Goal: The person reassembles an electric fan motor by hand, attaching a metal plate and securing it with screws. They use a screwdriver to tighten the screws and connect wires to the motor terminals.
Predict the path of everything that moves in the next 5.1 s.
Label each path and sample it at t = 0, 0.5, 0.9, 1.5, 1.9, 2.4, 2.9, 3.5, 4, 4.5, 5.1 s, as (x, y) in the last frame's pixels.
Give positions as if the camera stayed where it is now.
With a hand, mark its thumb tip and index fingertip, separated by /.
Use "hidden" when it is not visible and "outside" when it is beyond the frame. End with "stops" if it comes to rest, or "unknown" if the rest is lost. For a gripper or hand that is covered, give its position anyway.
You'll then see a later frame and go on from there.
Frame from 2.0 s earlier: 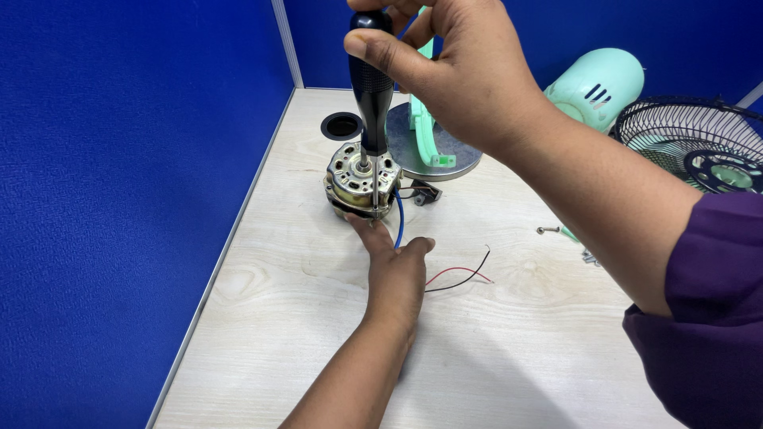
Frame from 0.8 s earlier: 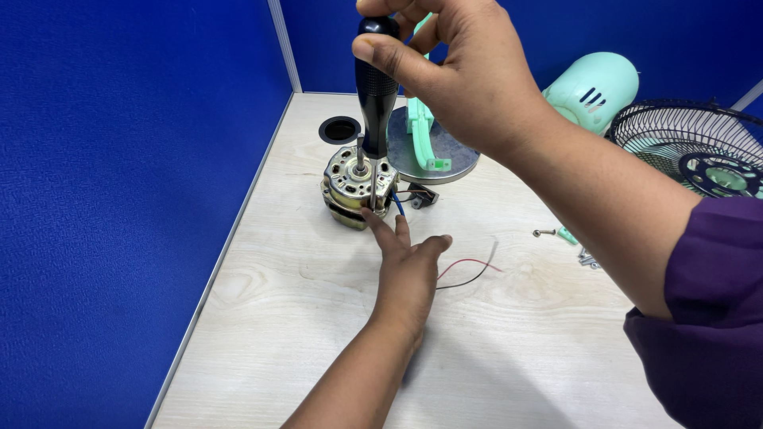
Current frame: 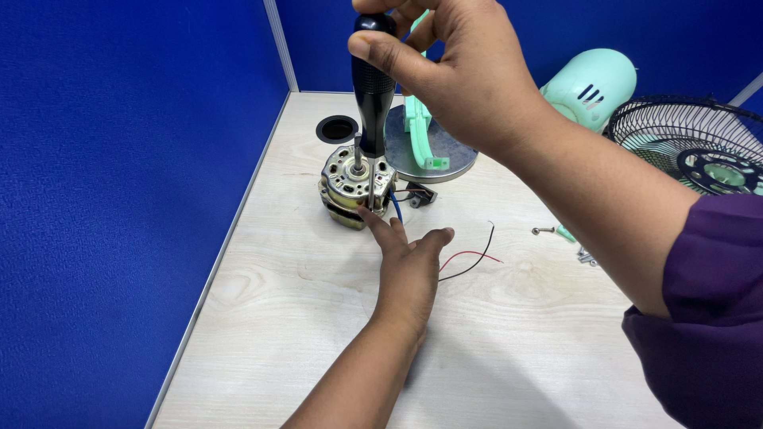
metal fan motor with wires: (358, 186) (356, 187) (357, 184) (356, 185) (355, 185) (357, 184) (356, 185) (357, 183) (357, 184) (357, 183) (372, 177)
left hand: (451, 230)/(357, 212) (445, 230)/(353, 221) (436, 236)/(347, 217) (443, 255)/(351, 217) (448, 255)/(355, 215) (447, 246)/(352, 219) (445, 241)/(349, 214) (445, 241)/(349, 215) (447, 243)/(351, 217) (445, 242)/(350, 217) (441, 240)/(355, 211)
right hand: (356, 45)/(366, 12) (357, 45)/(382, 50) (361, 42)/(382, 37) (364, 44)/(377, 24) (364, 45)/(377, 25) (356, 44)/(375, 20) (365, 45)/(367, 30) (362, 47)/(358, 20) (366, 42)/(368, 25) (376, 48)/(341, 4) (354, 64)/(357, 8)

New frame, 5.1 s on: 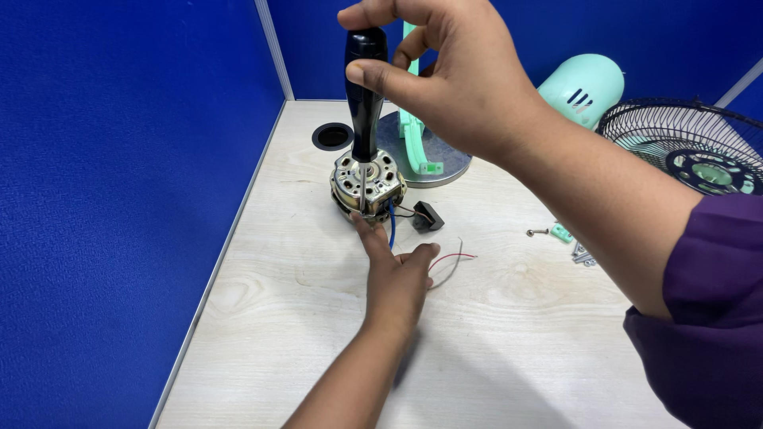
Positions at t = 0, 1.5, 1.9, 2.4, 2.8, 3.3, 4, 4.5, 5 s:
black-handled screwdriver: (365, 113) (496, 95) (521, 165) (503, 182) (498, 189) stops
metal fan motor with wires: (367, 186) (371, 182) (376, 185) (414, 200) (431, 201) (438, 198) (435, 198) (433, 199) (429, 194)
left hand: (436, 247)/(351, 219) (387, 222)/(349, 150) (378, 227)/(362, 150) (452, 247)/(414, 152) (449, 262)/(436, 157) (467, 251)/(442, 156) (450, 249)/(432, 169) (451, 253)/(429, 168) (454, 207)/(422, 164)
right hand: (345, 80)/(346, 26) (562, 66)/(557, 73) (516, 198)/(501, 181) (484, 236)/(472, 218) (577, 255)/(581, 227) (576, 255)/(579, 240) (461, 222)/(455, 209) (459, 224)/(454, 213) (474, 230)/(463, 218)

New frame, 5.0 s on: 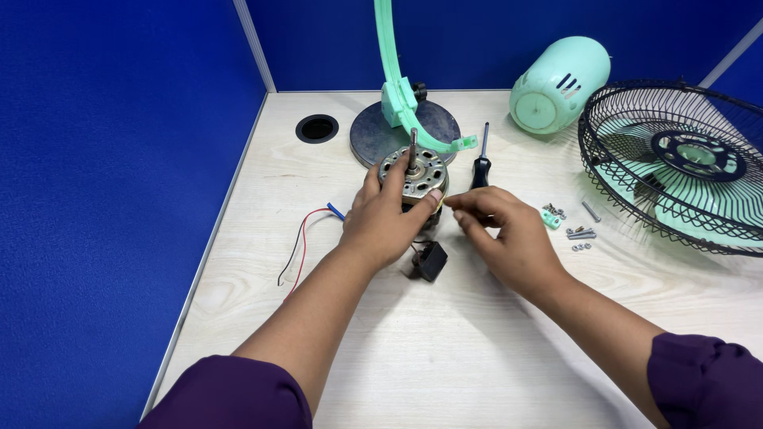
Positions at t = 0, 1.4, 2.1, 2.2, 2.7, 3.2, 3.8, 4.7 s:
metal fan motor with wires: (412, 185) (405, 185) (397, 181) (395, 179) (398, 188) (392, 182) (391, 191) (392, 190)
small silver screw: hidden hidden (423, 192) (424, 199) (423, 214) hidden hidden (400, 219)
left hand: (438, 198)/(405, 153) (394, 167)/(377, 178) (412, 176)/(372, 165) (416, 183)/(375, 166) (420, 204)/(387, 170) (409, 198)/(411, 193) (397, 222)/(424, 225) (383, 218)/(411, 216)
right hand: (459, 221)/(448, 209) (490, 202)/(488, 195) (431, 208)/(434, 197) (428, 211)/(431, 204) (427, 224)/(429, 216) (428, 224)/(428, 215) (436, 229)/(433, 210) (429, 234)/(420, 215)

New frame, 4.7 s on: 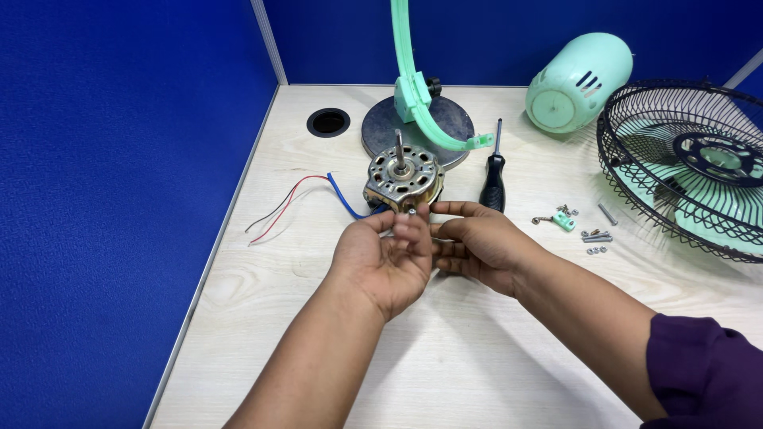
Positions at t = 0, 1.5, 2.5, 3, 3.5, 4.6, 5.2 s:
black-handled screwdriver: (494, 182) (494, 182) (494, 182) (494, 182) (494, 182) (491, 183) (533, 126)
left hand: (394, 211)/(422, 210) (388, 216)/(415, 221) (373, 205)/(415, 205) (362, 208)/(417, 216) (349, 194)/(411, 196) (350, 203)/(407, 221) (347, 202)/(407, 222)
right hand: (440, 228)/(430, 210) (439, 242)/(441, 168) (455, 222)/(420, 199) (450, 226)/(418, 203) (414, 320)/(413, 280) (508, 218)/(487, 208) (535, 139)/(539, 103)

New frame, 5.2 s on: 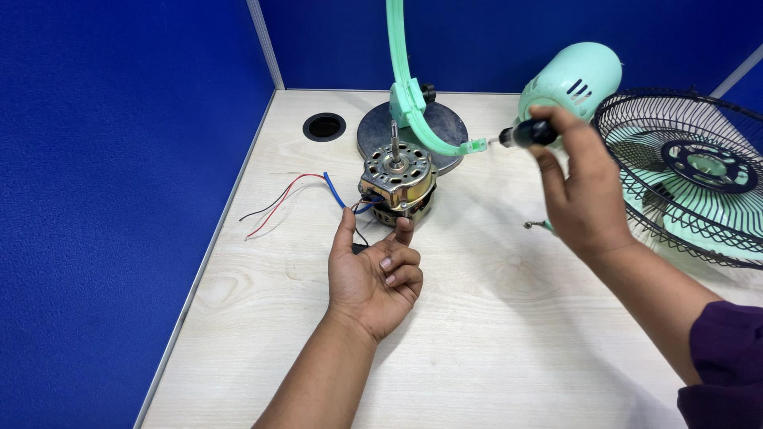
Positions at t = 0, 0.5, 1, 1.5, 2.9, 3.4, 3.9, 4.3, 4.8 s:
black-handled screwdriver: (525, 135) (523, 136) (484, 98) (440, 109) (443, 110) (421, 117) (414, 110) (400, 108) (415, 109)
left hand: (345, 206)/(404, 227) (344, 204)/(404, 226) (347, 204)/(406, 225) (340, 205)/(401, 224) (340, 209)/(400, 226) (338, 213)/(399, 230) (333, 212)/(398, 232) (329, 213)/(390, 233) (403, 226)/(414, 230)
right hand: (530, 147)/(533, 112) (531, 116)/(542, 78) (491, 77)/outside (440, 88)/(482, 11) (442, 88)/(488, 11) (405, 114)/(424, 21) (420, 98)/(417, 2) (412, 73)/(391, 18) (411, 75)/(412, 19)

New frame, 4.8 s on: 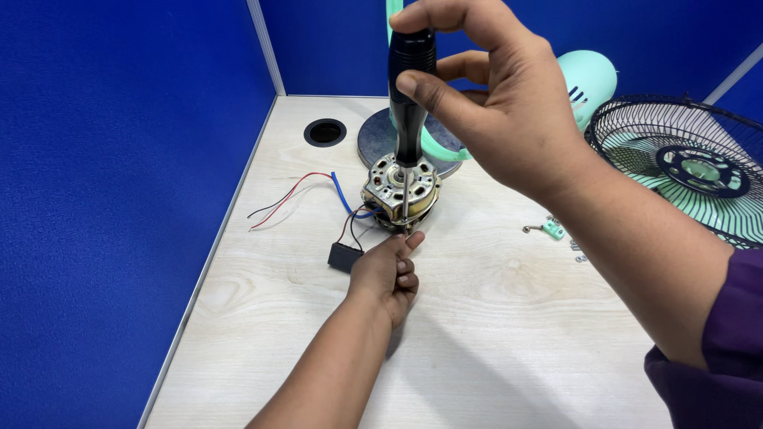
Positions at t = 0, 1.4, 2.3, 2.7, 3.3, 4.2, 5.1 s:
black-handled screwdriver: (409, 119) (419, 120) (416, 116) (422, 116) (424, 114) (426, 115) (408, 120)
right hand: (405, 86)/(405, 33) (426, 78)/(428, 32) (429, 70)/(413, 19) (446, 63)/(425, 19) (428, 81)/(430, 18) (456, 68)/(438, 23) (419, 74)/(401, 23)

